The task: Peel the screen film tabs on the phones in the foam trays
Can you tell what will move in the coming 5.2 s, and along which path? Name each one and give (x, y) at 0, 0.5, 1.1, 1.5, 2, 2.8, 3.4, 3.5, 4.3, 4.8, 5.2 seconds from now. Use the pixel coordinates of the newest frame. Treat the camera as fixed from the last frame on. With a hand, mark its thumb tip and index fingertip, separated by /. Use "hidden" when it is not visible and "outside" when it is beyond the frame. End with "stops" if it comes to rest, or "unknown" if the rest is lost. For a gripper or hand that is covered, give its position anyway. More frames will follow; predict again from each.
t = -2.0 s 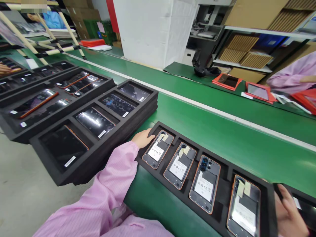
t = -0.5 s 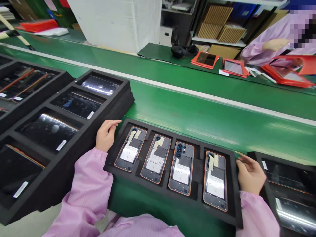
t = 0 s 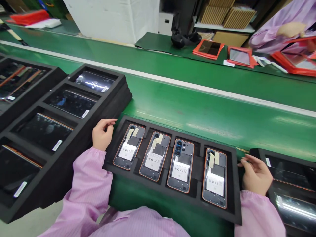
left hand: (112, 125)/(117, 121) (123, 131)/(123, 119) (123, 131)/(123, 118) (124, 131)/(123, 119) (124, 131)/(122, 119) (123, 132)/(122, 120) (174, 187)/(179, 183) (178, 191)/(181, 187) (176, 189)/(179, 183) (179, 191)/(180, 183) (178, 191)/(180, 187)
right hand: (240, 160)/(246, 155) (238, 158)/(242, 154) (237, 158)/(241, 153) (237, 158)/(240, 153) (237, 159)/(239, 155) (237, 160)/(238, 156) (238, 160)/(238, 156) (238, 161)/(238, 156) (237, 161)/(236, 156) stops

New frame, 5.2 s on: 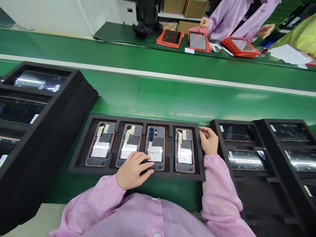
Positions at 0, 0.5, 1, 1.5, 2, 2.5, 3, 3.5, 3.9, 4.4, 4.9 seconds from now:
left hand: (152, 168)/(154, 165) (152, 162)/(155, 148) (151, 160)/(157, 145) (146, 140)/(153, 136) (130, 125)/(128, 115) (132, 126)/(128, 115) (130, 124)/(129, 117) (129, 121)/(129, 118) (126, 117)/(125, 118) (119, 117)/(119, 119) (117, 117)/(117, 120)
right hand: (200, 132)/(198, 129) (199, 132)/(198, 129) (200, 132)/(198, 129) (200, 132)/(198, 129) (201, 130)/(198, 128) (199, 130)/(198, 128) (199, 130)/(197, 128) (199, 131)/(197, 127) (200, 131)/(199, 127) (208, 132)/(199, 130) (210, 134)/(202, 132)

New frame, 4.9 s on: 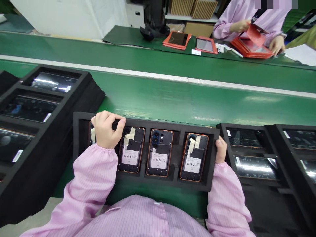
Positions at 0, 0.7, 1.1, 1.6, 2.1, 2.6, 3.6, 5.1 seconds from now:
orange phone with tape tabs: (92, 136) (92, 136) (92, 136) (92, 136) (92, 136) (92, 136) (92, 136) (108, 140)
left hand: (123, 118)/(123, 121) (122, 119)/(123, 121) (123, 118)/(123, 121) (122, 118)/(122, 122) (128, 120)/(128, 120) (130, 122)/(130, 120) (134, 125)/(131, 120) (111, 151)/(98, 141)
right hand: (216, 139)/(208, 136) (217, 140)/(209, 140) (217, 140)/(210, 142) (218, 140)/(211, 143) (217, 140)/(208, 141) (217, 143)/(206, 138) (206, 138)/(205, 133) (186, 176)/(192, 166)

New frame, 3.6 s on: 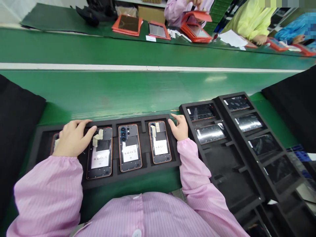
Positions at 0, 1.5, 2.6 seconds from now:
orange phone with tape tabs: (55, 144) (63, 152) (75, 151)
left hand: (94, 126)/(90, 121) (69, 163)/(49, 158) (88, 162)/(73, 149)
right hand: (170, 119)/(170, 115) (158, 158)/(163, 148) (163, 141)/(167, 131)

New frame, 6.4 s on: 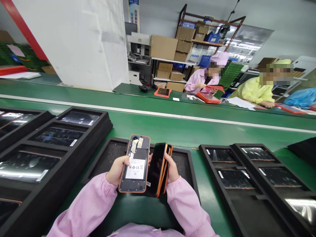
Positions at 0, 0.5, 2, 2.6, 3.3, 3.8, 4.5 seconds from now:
orange phone with tape tabs: (135, 164) (141, 170) (147, 187) (147, 163) (151, 169) (155, 175) hidden
orange phone with tape tabs: (156, 168) (145, 168) (152, 189) (150, 164) (155, 168) (160, 176) (162, 164)
orange phone with blue camera lenses: (162, 170) (149, 171) (157, 187) (154, 163) (158, 169) (164, 176) (175, 164)
orange phone with tape tabs: (167, 169) (154, 169) (162, 186) (157, 163) (163, 169) (167, 174) (179, 164)
left hand: (130, 164)/(147, 156) (147, 163)/(147, 155) (150, 205)/(155, 187) (157, 177)/(145, 144) (162, 194)/(157, 152) (162, 200)/(161, 157) unknown
right hand: (165, 150)/(154, 155) (148, 151)/(144, 153) (156, 154)/(145, 175) (159, 167)/(162, 168) (154, 186)/(158, 154) (157, 189)/(162, 158) (158, 172)/(173, 151)

